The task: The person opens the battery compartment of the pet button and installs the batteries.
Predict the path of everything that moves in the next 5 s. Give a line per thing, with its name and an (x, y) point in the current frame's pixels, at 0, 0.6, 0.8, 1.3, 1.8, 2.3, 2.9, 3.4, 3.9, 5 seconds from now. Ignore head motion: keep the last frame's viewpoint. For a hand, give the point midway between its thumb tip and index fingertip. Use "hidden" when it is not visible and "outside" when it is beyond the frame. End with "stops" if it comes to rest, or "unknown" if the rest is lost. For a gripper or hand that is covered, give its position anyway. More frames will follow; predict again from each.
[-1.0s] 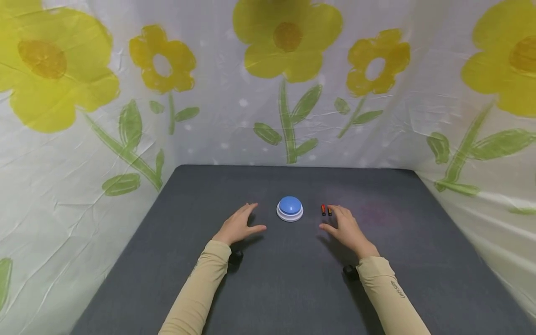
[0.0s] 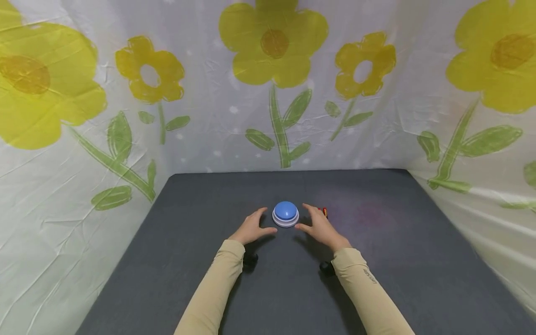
left hand: (267, 218) (271, 216) (272, 216) (273, 215) (274, 215) (272, 212) (270, 209) (272, 210) (275, 212) (279, 218)
right hand: (294, 214) (290, 213) (289, 214) (287, 216) (288, 215) (288, 213) (288, 210) (288, 204) (289, 205) (290, 218)

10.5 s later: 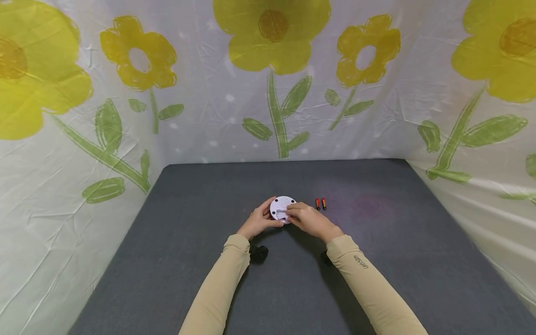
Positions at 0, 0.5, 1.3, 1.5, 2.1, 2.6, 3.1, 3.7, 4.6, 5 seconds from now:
white plastic battery cover: (282, 210) (306, 206) (353, 205) (356, 206) (358, 207) stops
right hand: (282, 217) (305, 207) (351, 206) (355, 206) (357, 210) (355, 203) (337, 197) (322, 204) stops

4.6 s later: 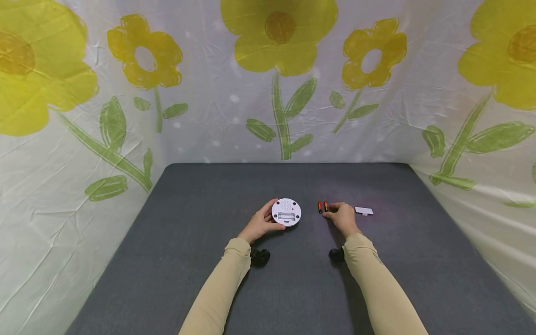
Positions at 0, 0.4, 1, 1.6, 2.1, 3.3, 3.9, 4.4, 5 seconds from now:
red and black battery: (326, 207) (326, 207) (328, 205) (331, 203) (318, 197) (290, 215) stops
right hand: (322, 210) (322, 210) (323, 209) (329, 203) (316, 198) (289, 212) (287, 213) (288, 211) (292, 208)

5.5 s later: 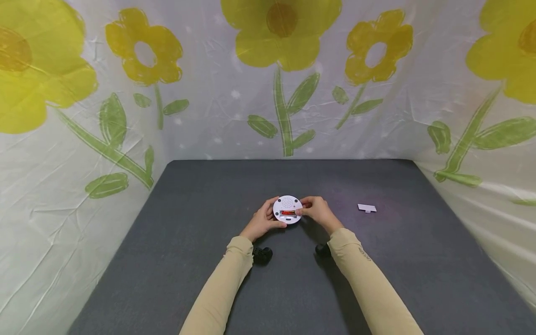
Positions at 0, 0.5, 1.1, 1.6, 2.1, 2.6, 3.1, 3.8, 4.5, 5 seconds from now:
right hand: (292, 207) (292, 210) (293, 207) (293, 207) (309, 199) (316, 204) (315, 207) (317, 207) (320, 204) (318, 202)

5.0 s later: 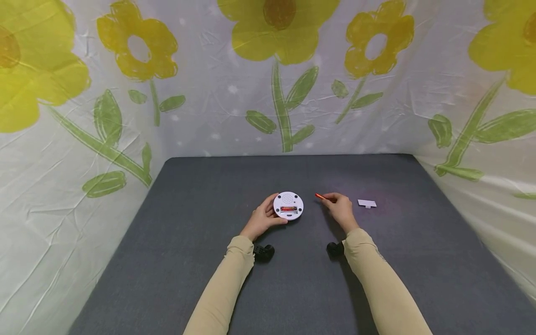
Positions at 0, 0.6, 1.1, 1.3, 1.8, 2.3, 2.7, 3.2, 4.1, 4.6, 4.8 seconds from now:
red and black battery: (321, 197) (308, 195) (302, 197) (301, 198) (294, 203) (288, 211) (286, 213) (285, 213) (283, 212) hidden hidden
right hand: (318, 199) (305, 195) (296, 198) (295, 197) (287, 203) (281, 210) (279, 213) (282, 206) stops

